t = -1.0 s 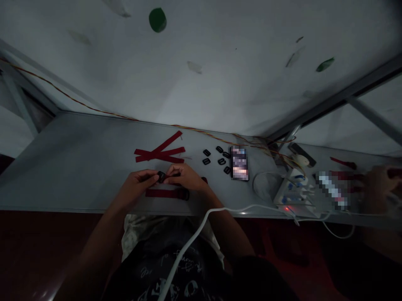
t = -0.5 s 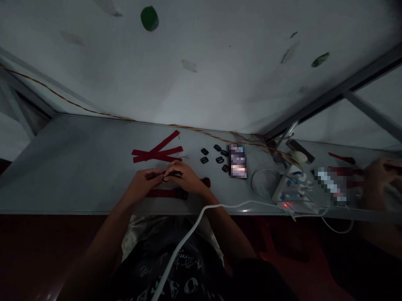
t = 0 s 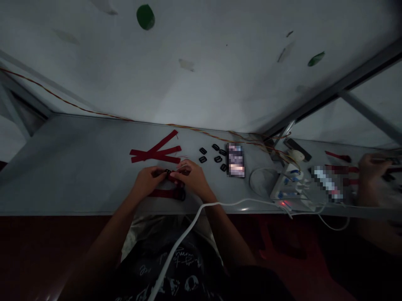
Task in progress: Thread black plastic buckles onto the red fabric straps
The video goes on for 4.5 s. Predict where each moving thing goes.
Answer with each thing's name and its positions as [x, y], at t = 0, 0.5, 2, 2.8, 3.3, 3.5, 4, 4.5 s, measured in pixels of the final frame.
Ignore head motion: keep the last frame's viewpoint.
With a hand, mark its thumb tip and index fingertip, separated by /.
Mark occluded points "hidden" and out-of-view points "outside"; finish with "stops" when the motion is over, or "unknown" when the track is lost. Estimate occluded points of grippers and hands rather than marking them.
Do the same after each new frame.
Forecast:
red fabric strap: [170, 175] [168, 175] [166, 174] [177, 171] [181, 180] [182, 183] [178, 173] [178, 176]
black plastic buckle: [168, 174] [168, 174] [185, 171] hidden hidden hidden hidden hidden
left hand: [168, 173]/[167, 171] [168, 174]/[169, 175] [172, 179]/[175, 168] [176, 171]/[178, 161] [177, 181]/[186, 172] [177, 184]/[186, 177] [171, 173]/[175, 174] [173, 179]/[178, 181]
right hand: [170, 174]/[176, 169] [169, 175]/[169, 175] [185, 172]/[186, 169] [183, 174]/[182, 170] [183, 179]/[187, 179] [183, 182]/[188, 182] [180, 173]/[180, 169] [182, 170]/[183, 173]

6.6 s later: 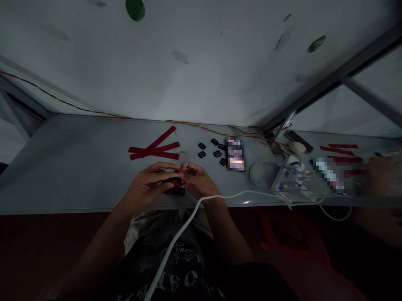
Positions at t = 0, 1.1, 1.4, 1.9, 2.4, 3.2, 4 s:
red fabric strap: [176, 180] [170, 170] [169, 170] [165, 172] stops
red strap with black buckles: [170, 191] [170, 191] [170, 191] [170, 191] [166, 182] [161, 185] [161, 185]
left hand: [173, 182]/[183, 174] [161, 173]/[171, 167] [158, 170]/[169, 168] [164, 179]/[168, 174] [161, 181]/[167, 167] [169, 159]/[171, 155] [171, 149]/[169, 151]
right hand: [179, 174]/[182, 173] [168, 176]/[166, 165] [171, 177]/[169, 167] [184, 178]/[183, 166] [179, 187]/[179, 180] [216, 171]/[211, 166] [209, 156]/[210, 153]

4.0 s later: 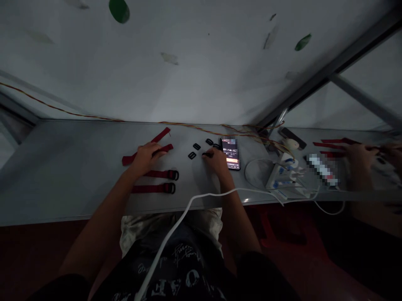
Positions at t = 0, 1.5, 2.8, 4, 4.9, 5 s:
red fabric strap: [151, 153] [137, 196] [185, 167] [196, 165] [190, 167] [191, 166]
black plastic buckle: [209, 153] [169, 181] hidden [219, 175] [213, 175] [214, 175]
black plastic buckle: [192, 156] [192, 156] [192, 156] [182, 155] [182, 163] [184, 163]
left hand: [165, 152]/[163, 153] [169, 185]/[164, 192] [179, 161]/[176, 163] [184, 154]/[178, 152] [179, 161]/[179, 158] [179, 163]/[179, 157]
right hand: [204, 157]/[205, 154] [171, 184]/[171, 180] [200, 161]/[192, 156] [190, 159]/[188, 160] [182, 165]/[183, 161] [184, 163]/[184, 159]

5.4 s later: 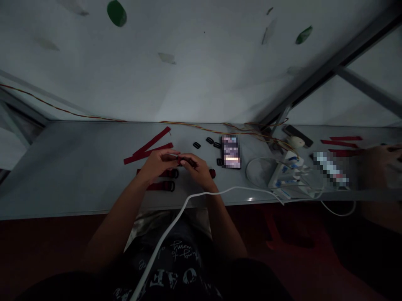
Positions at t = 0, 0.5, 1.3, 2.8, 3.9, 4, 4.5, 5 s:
red fabric strap: [188, 164] [187, 162] [184, 162] [170, 160] [173, 154] stops
left hand: [181, 163]/[180, 154] [179, 159]/[179, 155] [179, 159]/[177, 155] [169, 163]/[173, 154] [169, 154]/[172, 148] [168, 154]/[173, 149] [169, 157]/[170, 159] [165, 156]/[172, 154]
right hand: [181, 161]/[178, 157] [189, 156]/[189, 156] [175, 166]/[178, 155] [185, 157]/[186, 154] [174, 153]/[176, 153] [173, 154]/[175, 154] [173, 156]/[182, 156] [174, 153]/[174, 153]

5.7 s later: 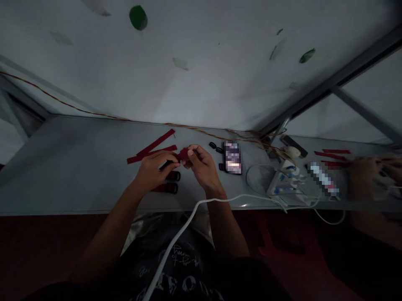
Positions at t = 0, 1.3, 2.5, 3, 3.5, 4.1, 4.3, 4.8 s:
red fabric strap: [182, 156] [174, 162] [175, 164] [174, 162] [174, 162] [169, 152] [168, 157] [167, 161]
black plastic buckle: hidden hidden hidden hidden hidden [175, 153] [177, 157] [172, 161]
black plastic buckle: hidden hidden hidden hidden hidden [184, 155] [185, 158] [181, 163]
left hand: [180, 164]/[178, 164] [173, 163]/[178, 155] [174, 163]/[175, 162] [174, 160]/[179, 157] [173, 160]/[175, 160] [173, 156]/[173, 147] [168, 160]/[172, 158] [168, 164]/[173, 160]
right hand: [189, 150]/[187, 153] [177, 164]/[178, 164] [179, 161]/[180, 163] [182, 156]/[187, 156] [177, 160]/[180, 157] [174, 157]/[178, 150] [173, 162]/[175, 153] [174, 167]/[171, 157]

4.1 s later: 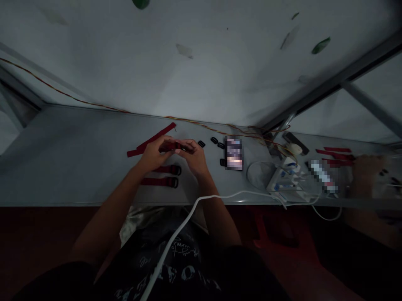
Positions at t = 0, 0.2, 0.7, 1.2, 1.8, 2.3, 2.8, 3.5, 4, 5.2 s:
red fabric strap: [171, 146] [170, 151] [168, 156] [161, 158] [158, 160] stops
red fabric strap: [144, 150] [144, 150] [144, 150] [144, 150] [144, 150] [144, 150] [157, 150] [161, 148] [185, 155] [188, 154]
black plastic buckle: [178, 146] [179, 151] [174, 155] [172, 159] [167, 160] stops
black plastic buckle: [188, 149] [188, 152] [183, 157] [178, 159] [173, 160] stops
black plastic buckle: [214, 140] [214, 140] [214, 140] [214, 140] [214, 140] [214, 140] [214, 140] [205, 140] [195, 156] [200, 157]
left hand: [174, 150]/[175, 141] [170, 154]/[174, 152] [169, 158]/[174, 154] [162, 158]/[166, 156] [161, 177]/[165, 160] [156, 161]/[160, 151] [177, 148]/[182, 144] [182, 142]/[185, 143] [190, 153]/[191, 155] [181, 149]/[182, 147]
right hand: [176, 151]/[180, 144] [174, 157]/[176, 147] [175, 161]/[172, 151] [181, 157]/[177, 152] [189, 174]/[187, 163] [212, 169]/[212, 160] [214, 153]/[210, 147] [202, 139]/[202, 139] [195, 155]/[192, 153] [200, 155]/[199, 156]

